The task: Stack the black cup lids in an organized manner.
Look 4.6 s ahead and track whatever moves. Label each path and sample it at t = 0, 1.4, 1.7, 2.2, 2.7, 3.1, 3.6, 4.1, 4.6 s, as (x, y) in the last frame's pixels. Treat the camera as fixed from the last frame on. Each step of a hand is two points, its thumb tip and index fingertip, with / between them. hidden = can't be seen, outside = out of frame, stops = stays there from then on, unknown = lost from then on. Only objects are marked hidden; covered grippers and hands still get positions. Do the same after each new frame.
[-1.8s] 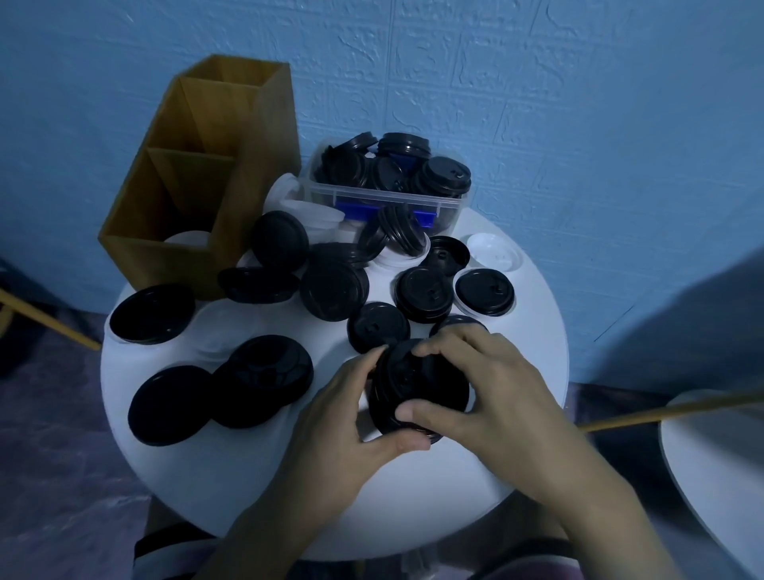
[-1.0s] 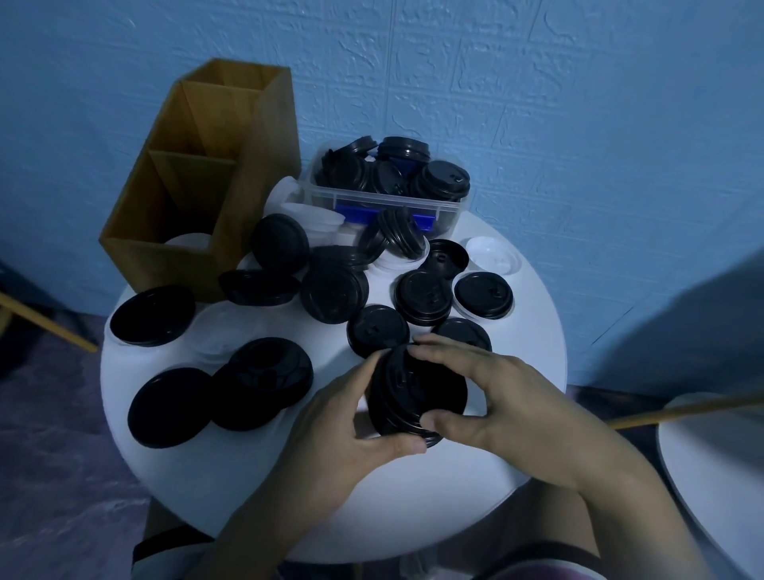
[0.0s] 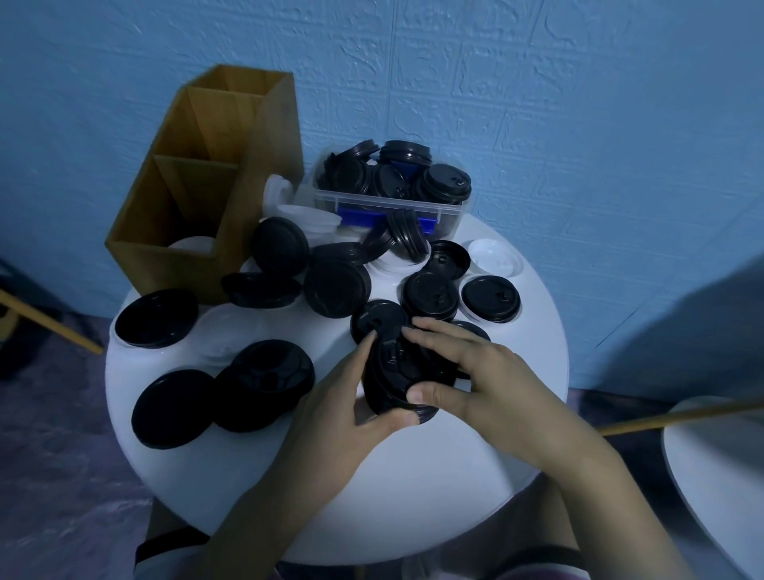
stack of black cup lids: (405, 383) (406, 374) (405, 376) (409, 367) (409, 363) (408, 358) (405, 359) (407, 376) (407, 384)
black cup lid: (405, 158) (405, 158) (405, 158) (405, 158) (405, 158) (400, 152) (392, 138) (411, 339) (434, 330)
black cup lid: (406, 148) (406, 148) (406, 148) (406, 148) (406, 148) (401, 144) (393, 130) (413, 330) (443, 319)
left hand: (417, 415)/(390, 330) (420, 414)/(385, 312) (416, 413)/(392, 320) (424, 408)/(391, 316) (424, 408)/(389, 315) (426, 407)/(390, 313) (421, 408)/(389, 313) (421, 405)/(408, 336) (412, 395)/(373, 304)
right hand: (407, 390)/(397, 325) (399, 395)/(406, 305) (416, 385)/(406, 317) (453, 202)/(447, 212) (424, 182)/(450, 164) (406, 159)/(416, 130) (405, 161)/(408, 136) (426, 396)/(423, 350) (432, 356)/(456, 304)

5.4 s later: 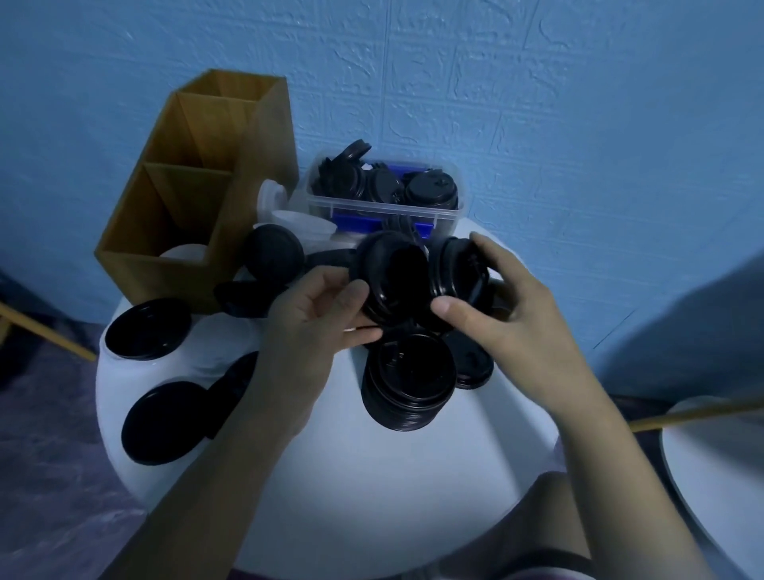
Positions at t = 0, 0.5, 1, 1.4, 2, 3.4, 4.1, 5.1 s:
stack of black cup lids: (408, 381) (408, 381) (408, 381) (406, 390) (404, 390) (410, 398) stops
black cup lid: (392, 277) (395, 293) (451, 318) (424, 358) (415, 365) (417, 378) (414, 378) hidden
black cup lid: (460, 273) (450, 319) stops
left hand: (364, 286)/(368, 282) (353, 303)/(359, 288) (384, 317)/(390, 294) (420, 414)/(400, 334) (419, 422)/(400, 336) (410, 430)/(399, 335) (404, 422)/(396, 335) (402, 427)/(400, 340)
right hand: (432, 306)/(457, 240) (451, 317)/(458, 259) (442, 353)/(443, 285) (411, 395)/(408, 318) (410, 408)/(394, 333) (409, 416)/(417, 342) (418, 426)/(429, 348) (440, 332)/(473, 297)

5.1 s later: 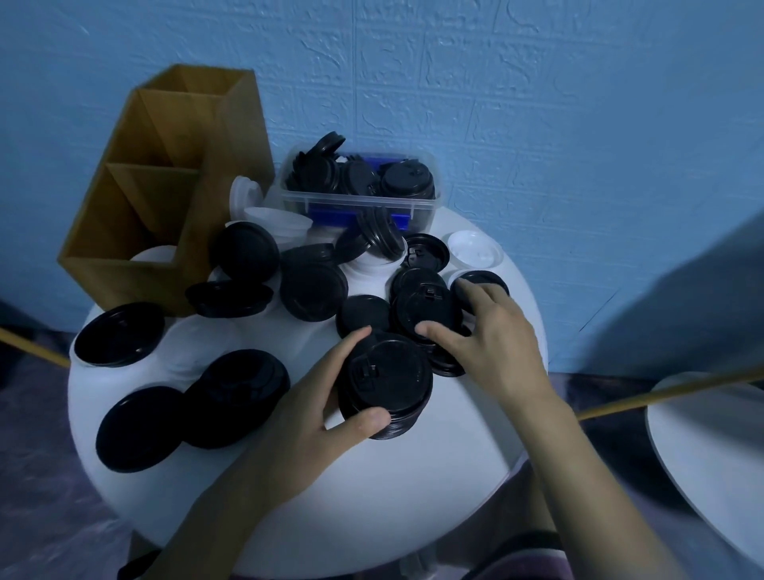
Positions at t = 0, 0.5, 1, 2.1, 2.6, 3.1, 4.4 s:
black cup lid: (427, 310) (427, 309) (400, 358) (389, 366) (391, 368) (395, 371) (381, 362)
left hand: (381, 419)/(376, 333) (382, 420)/(373, 332) (381, 421)/(371, 337) (383, 420)/(371, 332) (385, 428)/(376, 340) (388, 426)/(383, 340) (382, 415)/(359, 322)
right hand: (418, 323)/(451, 286) (435, 306)/(439, 275) (406, 334)/(385, 311) (383, 404)/(381, 317) (392, 410)/(376, 325) (401, 414)/(373, 322) (390, 377)/(376, 313)

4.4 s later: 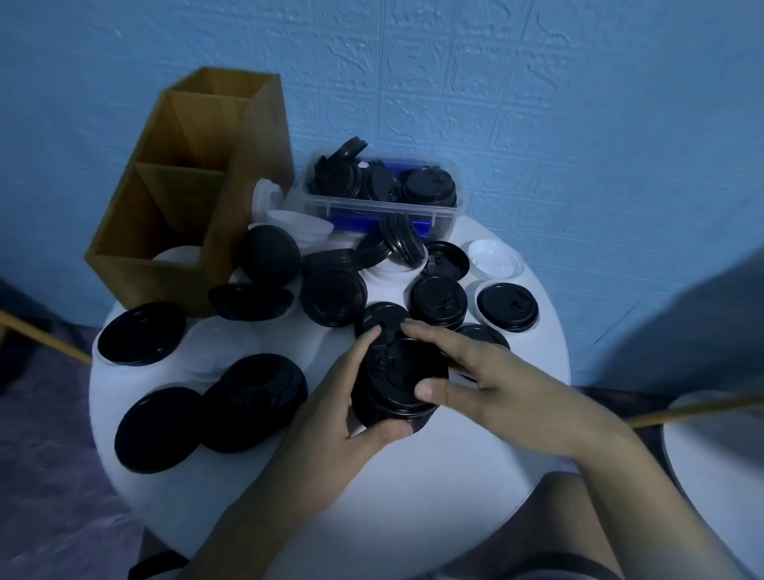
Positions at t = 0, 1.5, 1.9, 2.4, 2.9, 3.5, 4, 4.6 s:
stack of black cup lids: (398, 390) (388, 356) (387, 365) (390, 365) (389, 355) (382, 351) stops
black cup lid: (381, 183) (374, 148) (400, 306) (434, 303) (417, 292) stops
black cup lid: (349, 151) (349, 151) (349, 151) (349, 151) (349, 151) (355, 148) (345, 153) (421, 268)
left hand: (402, 425)/(382, 330) (405, 386)/(369, 305) (404, 381)/(370, 308) (404, 389)/(369, 312) (403, 386)/(363, 305) (396, 375)/(354, 299) stops
right hand: (413, 388)/(399, 321) (359, 151)/(376, 124) (385, 347)/(383, 262) (440, 302)/(435, 263) (411, 160)/(410, 157) (363, 145)/(348, 145) (357, 146)/(354, 145) (438, 248)/(434, 221)

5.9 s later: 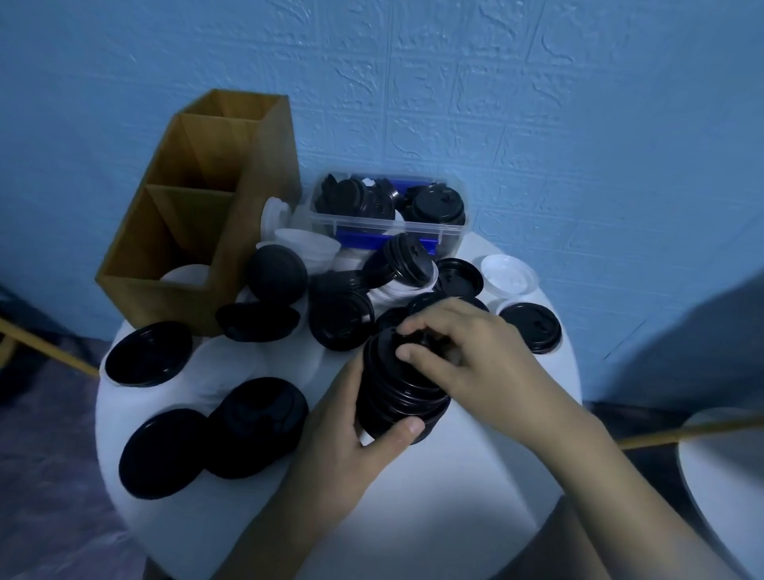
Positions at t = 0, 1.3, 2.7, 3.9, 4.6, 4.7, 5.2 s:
stack of black cup lids: (401, 401) (410, 404) (412, 407) (415, 415) (415, 425) (414, 423) (414, 414)
black cup lid: (409, 362) (424, 379) (418, 390) (421, 400) (421, 412) (419, 410) hidden
left hand: (413, 419)/(385, 343) (427, 439)/(395, 341) (428, 441)/(408, 355) (398, 414)/(391, 350) (411, 449)/(391, 369) (409, 447)/(388, 365) (422, 459)/(392, 357)
right hand: (397, 349)/(396, 331) (429, 421)/(416, 339) (404, 419)/(395, 336) (430, 446)/(436, 353) (458, 424)/(451, 372) (461, 419)/(451, 378) (488, 297)/(475, 293)

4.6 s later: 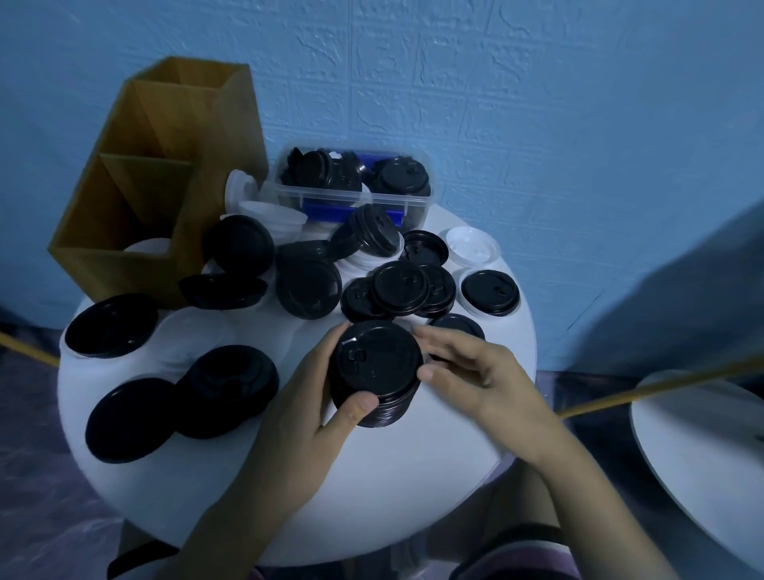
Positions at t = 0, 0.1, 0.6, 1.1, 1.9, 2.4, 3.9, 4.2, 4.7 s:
stack of black cup lids: (376, 374) (375, 373) (374, 363) (375, 359) (375, 365) (376, 366) (344, 381) (351, 386) (352, 380)
black cup lid: (424, 250) (424, 250) (424, 250) (423, 241) (434, 241) (427, 278) stops
black cup lid: (234, 380) (234, 380) (234, 380) (234, 380) (234, 380) (234, 380) (337, 332) (360, 346) (379, 348)
left hand: (373, 396)/(354, 326) (371, 394)/(350, 322) (383, 404)/(354, 314) (381, 404)/(354, 314) (382, 408)/(352, 317) (359, 399)/(312, 317) (334, 379)/(331, 307) (360, 400)/(340, 292) (374, 406)/(344, 317)
right hand: (417, 374)/(412, 328) (421, 369)/(412, 334) (449, 261)/(437, 258) (445, 262)/(427, 262) (466, 242)/(462, 239) (412, 337)/(405, 299) (359, 406)/(374, 308) (373, 387)/(359, 334) (382, 384)/(382, 321)

